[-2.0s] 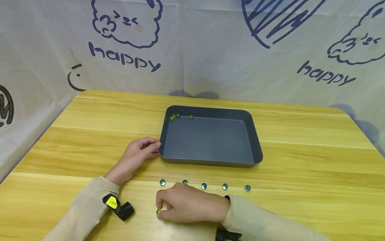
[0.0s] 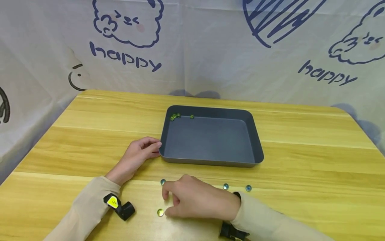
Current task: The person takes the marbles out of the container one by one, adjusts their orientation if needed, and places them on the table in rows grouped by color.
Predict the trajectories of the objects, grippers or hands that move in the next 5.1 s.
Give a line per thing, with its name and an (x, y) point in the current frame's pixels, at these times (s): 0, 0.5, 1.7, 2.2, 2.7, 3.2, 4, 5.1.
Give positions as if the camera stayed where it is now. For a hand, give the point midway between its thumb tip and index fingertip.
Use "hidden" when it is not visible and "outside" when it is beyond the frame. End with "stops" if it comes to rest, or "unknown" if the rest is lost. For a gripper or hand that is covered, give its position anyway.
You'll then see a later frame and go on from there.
yellow glass marble: (192, 117) (192, 117) (192, 117) (191, 117) (190, 116) (186, 107) (180, 124) (182, 175)
right hand: (167, 202) (187, 163) (192, 116) (190, 117) (190, 116) (188, 110) (180, 125) (181, 174)

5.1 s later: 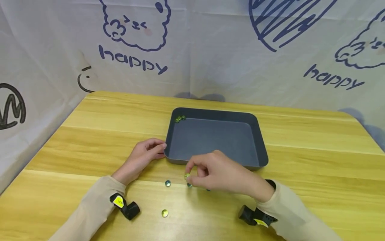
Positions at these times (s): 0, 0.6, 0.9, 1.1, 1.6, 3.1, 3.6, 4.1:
yellow glass marble: (187, 177) (189, 211) (189, 215) (189, 215) (188, 214) (188, 213) stops
right hand: (185, 176) (190, 208) (190, 211) (189, 212) (189, 211) stops

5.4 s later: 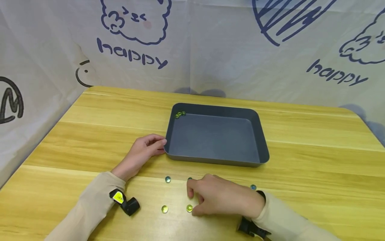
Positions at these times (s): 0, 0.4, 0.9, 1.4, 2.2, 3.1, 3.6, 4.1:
yellow glass marble: (183, 113) (183, 113) (183, 113) (183, 113) hidden (186, 103) (199, 116) (205, 144)
blue glass marble: (209, 183) (209, 183) (209, 183) (209, 177) (210, 166) stops
right hand: (192, 202) (204, 165) (206, 117) (193, 118) (182, 114) (186, 107) (197, 118) (203, 146)

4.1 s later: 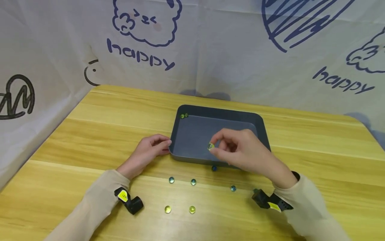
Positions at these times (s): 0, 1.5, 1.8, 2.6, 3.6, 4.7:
yellow glass marble: (211, 147) (214, 214) stops
right hand: (210, 148) (212, 210) (212, 212) (211, 212) (211, 213) (223, 162)

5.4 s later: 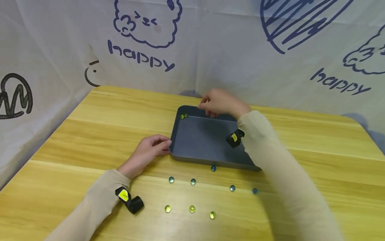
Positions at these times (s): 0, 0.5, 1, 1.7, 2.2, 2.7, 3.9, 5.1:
yellow glass marble: (186, 116) (186, 116) hidden hidden (193, 107) (202, 123) (229, 208) (238, 219)
right hand: (197, 108) (187, 113) (184, 114) (186, 114) (195, 111) (202, 125) (226, 204) (234, 215)

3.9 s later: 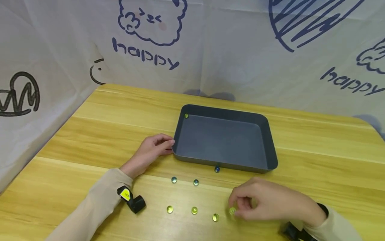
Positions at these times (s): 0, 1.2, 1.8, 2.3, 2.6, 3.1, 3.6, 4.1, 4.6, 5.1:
yellow glass marble: (232, 211) (241, 222) stops
right hand: (229, 207) (237, 218) (238, 218) (238, 218) (238, 219) (238, 219) (240, 213) (239, 167) (225, 115) (202, 107)

